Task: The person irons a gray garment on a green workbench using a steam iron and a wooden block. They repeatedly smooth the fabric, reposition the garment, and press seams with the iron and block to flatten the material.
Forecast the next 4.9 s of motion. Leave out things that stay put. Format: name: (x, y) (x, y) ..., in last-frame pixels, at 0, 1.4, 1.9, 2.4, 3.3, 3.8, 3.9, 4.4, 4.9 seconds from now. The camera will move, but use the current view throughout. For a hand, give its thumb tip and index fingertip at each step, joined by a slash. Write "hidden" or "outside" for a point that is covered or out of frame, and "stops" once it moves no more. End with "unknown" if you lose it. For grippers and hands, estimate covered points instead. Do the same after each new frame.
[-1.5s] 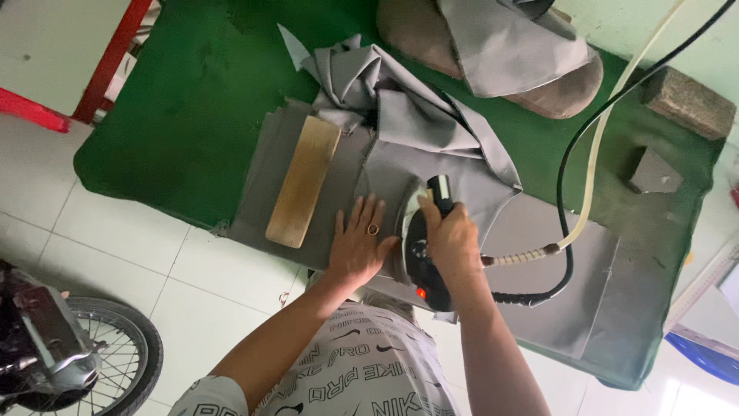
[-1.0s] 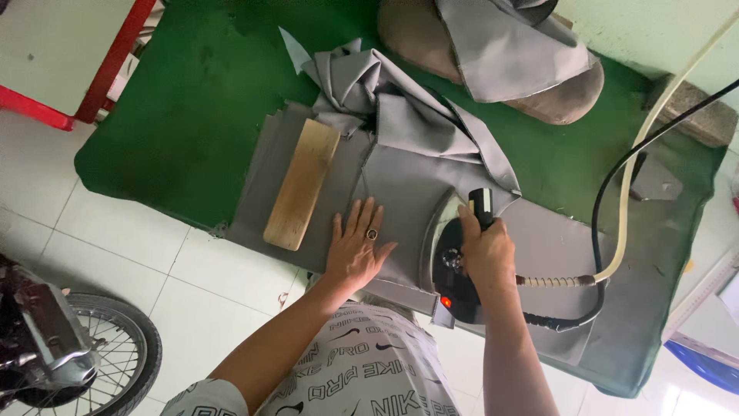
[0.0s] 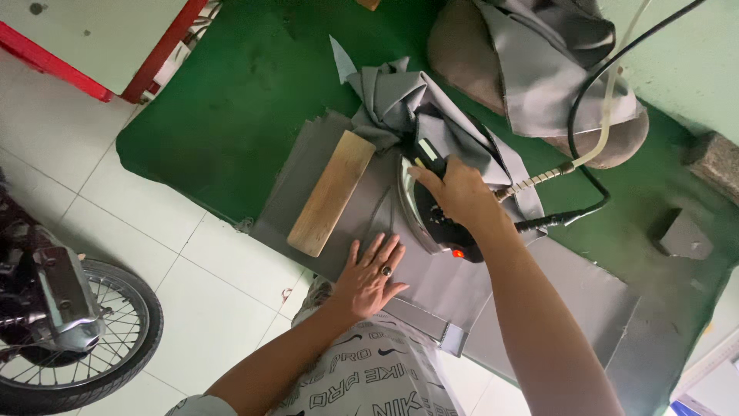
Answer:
steam iron with black handle: (434, 205) (444, 296) (457, 306) (456, 319) (435, 216) (441, 224) (441, 233) (435, 291) (440, 306)
wooden pressing block: (331, 193) (402, 207) (409, 209) (387, 289) (367, 244) (367, 247) (367, 246) (367, 243) (405, 217)
left hand: (406, 288)/(402, 248) (423, 203)/(419, 158) (428, 205)/(428, 159) (419, 277)/(416, 241) (390, 228)/(380, 191) (392, 231)/(380, 195) (390, 232)/(378, 196) (392, 233)/(383, 191) (430, 210)/(427, 168)
right hand: (413, 169)/(445, 176) (438, 253)/(459, 267) (451, 273)/(461, 297) (452, 285)/(459, 306) (421, 179)/(447, 184) (427, 195)/(454, 206) (438, 196)/(461, 209) (433, 252)/(450, 267) (440, 272)/(454, 291)

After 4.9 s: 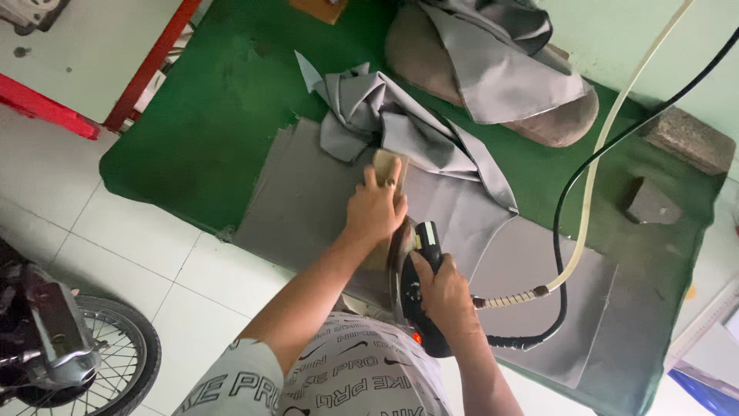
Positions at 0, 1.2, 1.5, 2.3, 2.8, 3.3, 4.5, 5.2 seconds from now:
steam iron with black handle: (420, 289) (454, 300) (463, 292) (489, 290) (505, 297) (553, 311) (582, 304) (582, 304)
wooden pressing block: (380, 209) (403, 230) (406, 238) (438, 247) (450, 265) (472, 261) (484, 244) (483, 250)
left hand: (402, 199)/(395, 160) (430, 217)/(424, 184) (435, 226)/(430, 191) (468, 235)/(464, 202) (485, 249)/(478, 215) (501, 250)/(496, 216) (434, 282)/(428, 244) (435, 292)/(428, 256)
right hand: (416, 254)/(433, 274) (450, 261)/(464, 280) (464, 255)/(477, 275) (493, 258)/(501, 276) (510, 263)/(515, 281) (562, 277)/(563, 302) (472, 222)/(510, 205) (468, 224)/(504, 203)

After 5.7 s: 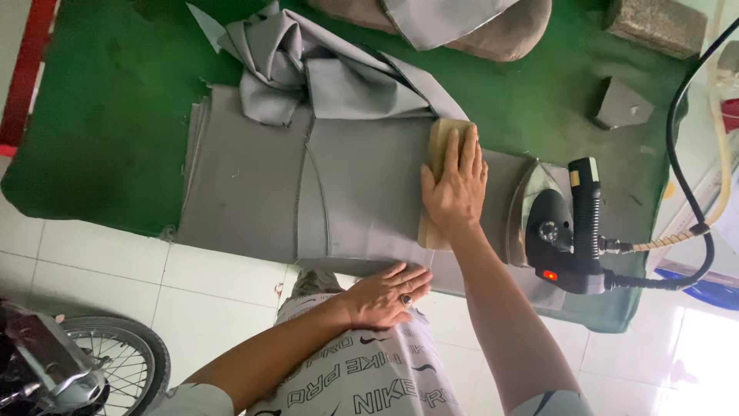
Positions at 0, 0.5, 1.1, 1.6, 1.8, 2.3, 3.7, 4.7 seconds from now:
wooden pressing block: (447, 185) (444, 201) (399, 228) (369, 241) (370, 187) (351, 212) (342, 174) (344, 214)
left hand: (411, 321)/(428, 286) (410, 332)/(423, 301) (354, 258)/(337, 216) (306, 272)/(278, 242) (356, 265)/(343, 224) (322, 236)/(308, 205) (321, 239)/(311, 209) (309, 250)/(294, 221)
right hand: (423, 168)/(455, 132) (423, 183)/(456, 149) (374, 237)/(364, 190) (331, 257)/(315, 238) (333, 196)/(320, 169) (327, 195)/(351, 157) (315, 164)/(323, 122) (318, 204)/(342, 158)

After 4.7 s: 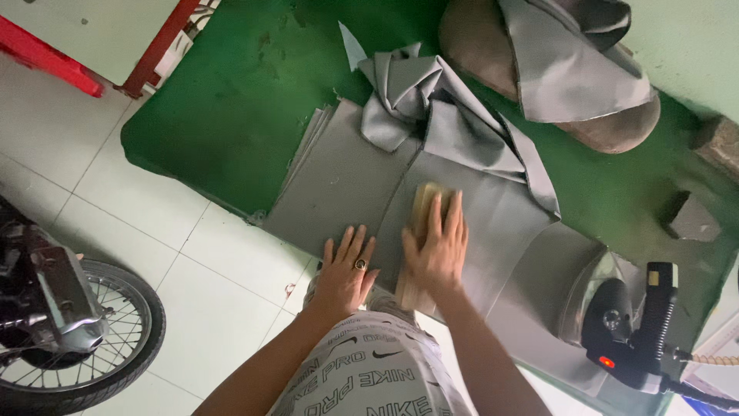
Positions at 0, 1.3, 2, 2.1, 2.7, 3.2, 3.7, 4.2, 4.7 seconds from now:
steam iron with black handle: (618, 320) (618, 320) (618, 320) (618, 320) (618, 320) (618, 320) (618, 320) (627, 315) (614, 299)
wooden pressing block: (424, 247) (434, 195) (434, 261) (453, 269) (510, 279) (491, 254) (334, 190) (266, 147) (266, 147)
left hand: (379, 271)/(373, 240) (407, 267)/(409, 234) (403, 246)/(396, 214) (429, 253)/(427, 216) (442, 265)/(444, 230) (491, 289)/(493, 233) (324, 211)/(335, 175) (378, 209)/(370, 188) (394, 231)/(369, 215)
right hand: (403, 231)/(437, 196) (415, 189)/(427, 147) (414, 244)/(439, 210) (434, 251)/(462, 220) (475, 281)/(516, 262) (530, 287)/(517, 281) (499, 300)/(491, 304) (646, 328)/(664, 328) (621, 274)/(636, 291)

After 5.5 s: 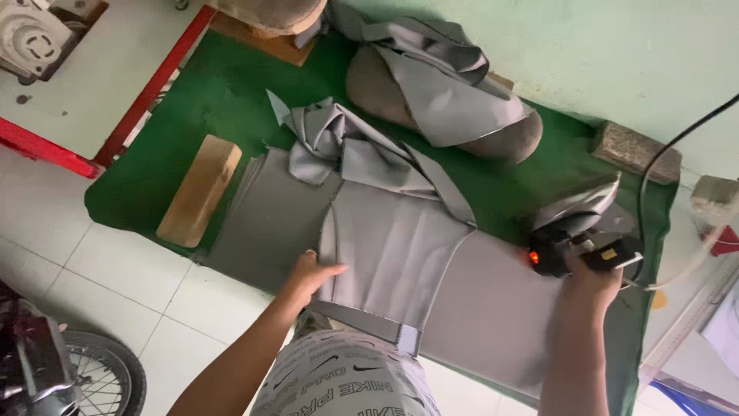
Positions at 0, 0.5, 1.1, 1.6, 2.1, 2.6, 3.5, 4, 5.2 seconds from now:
gray garment: (391, 200) (391, 200) (382, 225) (361, 217) (377, 217) (376, 221) (379, 218) (374, 222) (375, 210)
left hand: (345, 268)/(317, 258) (348, 264)/(336, 260) (322, 287)/(301, 276) (298, 235)/(288, 238) (343, 191)/(337, 191) (334, 196)/(328, 192) (338, 273)/(343, 247) (349, 226)/(351, 199) (384, 165)/(364, 120)
right hand: (566, 248)/(593, 240) (431, 335)/(428, 332) (414, 347)/(417, 361) (417, 252)/(421, 260) (459, 206)/(457, 205) (391, 250)/(407, 228) (338, 294)/(349, 261) (414, 242)/(436, 221) (353, 226)/(376, 194)

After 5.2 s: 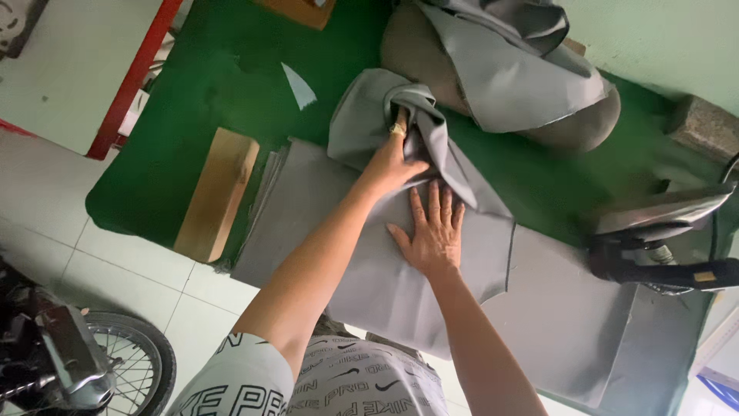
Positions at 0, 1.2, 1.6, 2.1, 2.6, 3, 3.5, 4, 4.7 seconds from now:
steam iron with black handle: (659, 240) (659, 240) (659, 240) (659, 240) (659, 240) (659, 240) (659, 240) (659, 240) (477, 320)
left hand: (429, 164)/(403, 106) (406, 292)/(414, 257) (382, 277)/(379, 238) (405, 319)/(406, 271) (439, 360)/(465, 335) (440, 363)/(465, 341) (423, 285)/(430, 248) (375, 265)/(367, 223) (382, 283)/(369, 244)
right hand: (389, 229)/(414, 190) (422, 280)/(456, 251) (458, 286)/(497, 267) (489, 352)/(490, 344) (434, 371)/(431, 377) (434, 364)/(434, 375) (420, 287)/(446, 259) (595, 278)/(669, 306) (467, 302)/(487, 303)

